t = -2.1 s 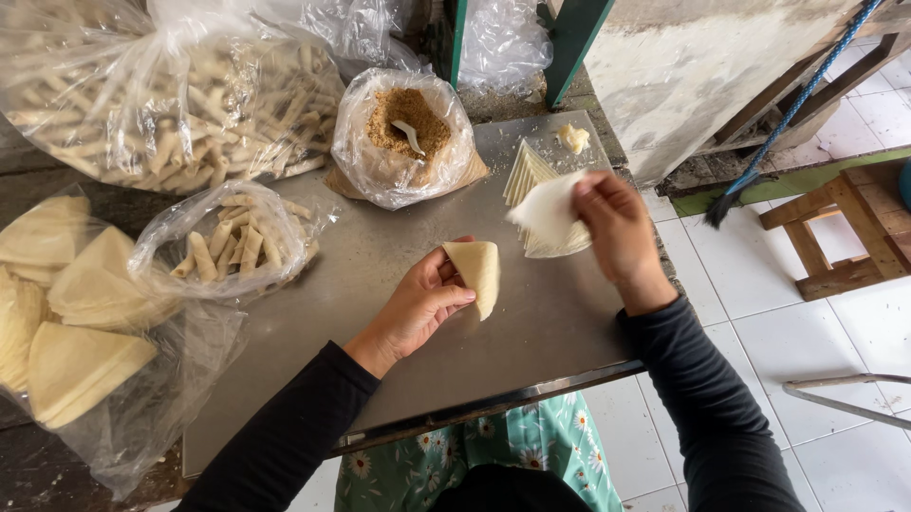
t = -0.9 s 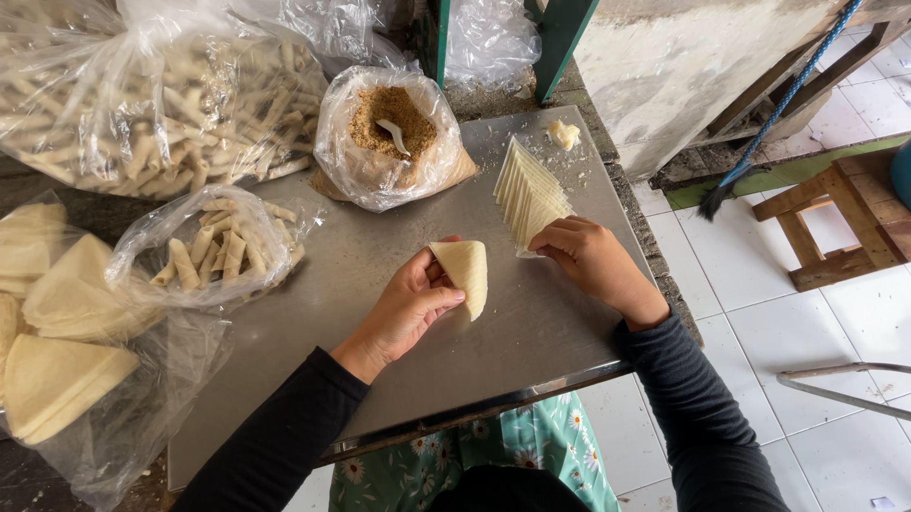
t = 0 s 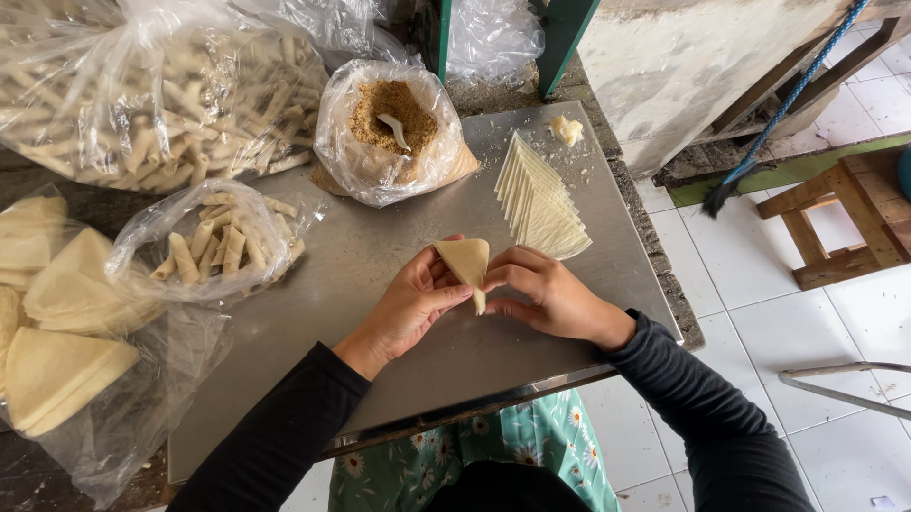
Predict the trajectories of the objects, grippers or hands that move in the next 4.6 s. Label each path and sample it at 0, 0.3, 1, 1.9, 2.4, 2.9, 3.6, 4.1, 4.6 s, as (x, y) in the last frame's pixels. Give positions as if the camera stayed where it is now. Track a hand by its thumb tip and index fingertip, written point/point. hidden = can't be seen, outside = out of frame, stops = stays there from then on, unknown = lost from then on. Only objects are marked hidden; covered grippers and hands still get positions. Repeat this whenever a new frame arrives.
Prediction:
stack of triangular pastry wrappers: (468, 265) (470, 266) (471, 270) (469, 272) (471, 271) (474, 270) (484, 287) (476, 279) (474, 279)
thin triangular pastry wrapper: hidden hidden (608, 177) (548, 233) (553, 235) (557, 236) hidden hidden hidden
thin triangular pastry wrapper: hidden hidden hidden hidden hidden hidden (509, 250) (555, 238) (551, 237)
left hand: (464, 287)/(464, 240) (464, 287)/(464, 242) (464, 294)/(467, 243) (464, 294)/(467, 245) (465, 293)/(467, 245) (466, 288)/(469, 247) (468, 301)/(479, 257) (463, 297)/(473, 253) (464, 297)/(472, 251)
right hand: (492, 316)/(488, 287) (493, 313)/(490, 284) (601, 187)/(596, 178) (556, 252)/(544, 248) (544, 263)/(540, 252) (498, 309)/(493, 283) (536, 251)/(528, 246) (584, 212)/(582, 208) (567, 228)/(565, 225)

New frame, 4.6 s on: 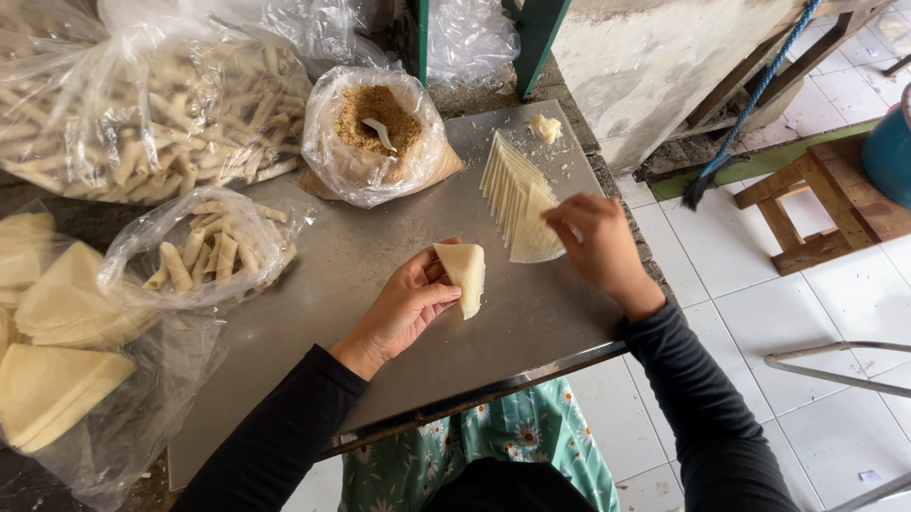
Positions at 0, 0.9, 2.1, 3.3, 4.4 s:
thin triangular pastry wrapper: (537, 228) (541, 238) (544, 245) hidden hidden
right hand: (552, 218)/(550, 215) (533, 269)/(530, 254) (490, 303)/(486, 294) (568, 224)/(554, 222) (485, 305)/(481, 282)

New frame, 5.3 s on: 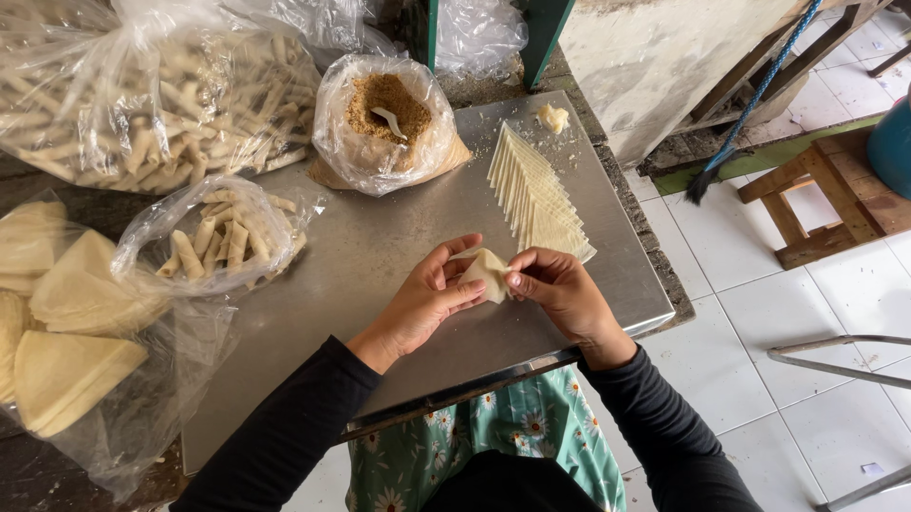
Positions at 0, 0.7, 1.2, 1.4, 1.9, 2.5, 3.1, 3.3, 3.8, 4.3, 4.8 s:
stack of triangular pastry wrappers: (485, 274) (482, 275) (472, 273) (479, 264) (463, 262) (459, 263) (485, 284) (489, 288) (463, 266) stops
thin triangular pastry wrapper: hidden hidden (501, 262) (534, 234) (555, 243) (553, 247) (559, 253) (559, 253) (559, 253) hidden hidden
thin triangular pastry wrapper: hidden hidden hidden hidden hidden hidden hidden (504, 275) (589, 217) (557, 251) (561, 256)
left hand: (479, 284)/(480, 242) (478, 278)/(478, 243) (463, 264)/(472, 239) (451, 258)/(460, 229) (441, 253)/(446, 222) (443, 254)/(446, 221) (478, 283)/(477, 244) (480, 284)/(480, 247) (456, 258)/(455, 229) stops
right hand: (514, 275)/(507, 273) (487, 294)/(493, 282) (528, 250)/(516, 249) (570, 225)/(555, 217) (570, 237)/(559, 235) (565, 274)/(545, 271) (492, 309)/(490, 272) (508, 281)/(501, 273) (614, 206)/(611, 196) (567, 252)/(559, 246) (563, 277)/(558, 271)

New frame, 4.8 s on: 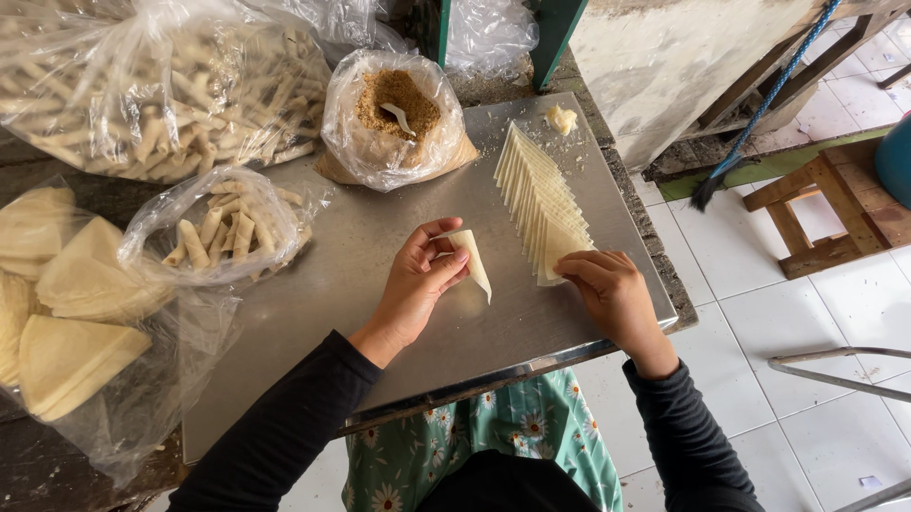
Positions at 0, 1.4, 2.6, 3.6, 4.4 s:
stack of triangular pastry wrappers: (471, 259) (515, 324) (507, 308) (591, 274) (577, 264)
thin triangular pastry wrapper: hidden (565, 303) (583, 278) hidden hidden
left hand: (463, 255)/(462, 225) (504, 315)/(495, 283) (491, 306)/(479, 271) (590, 273)/(592, 250) (570, 273)/(544, 243)
right hand: (566, 275)/(560, 268) (591, 279)/(578, 280) (580, 305)/(569, 284) (607, 264)/(574, 266) (593, 245)/(590, 230)

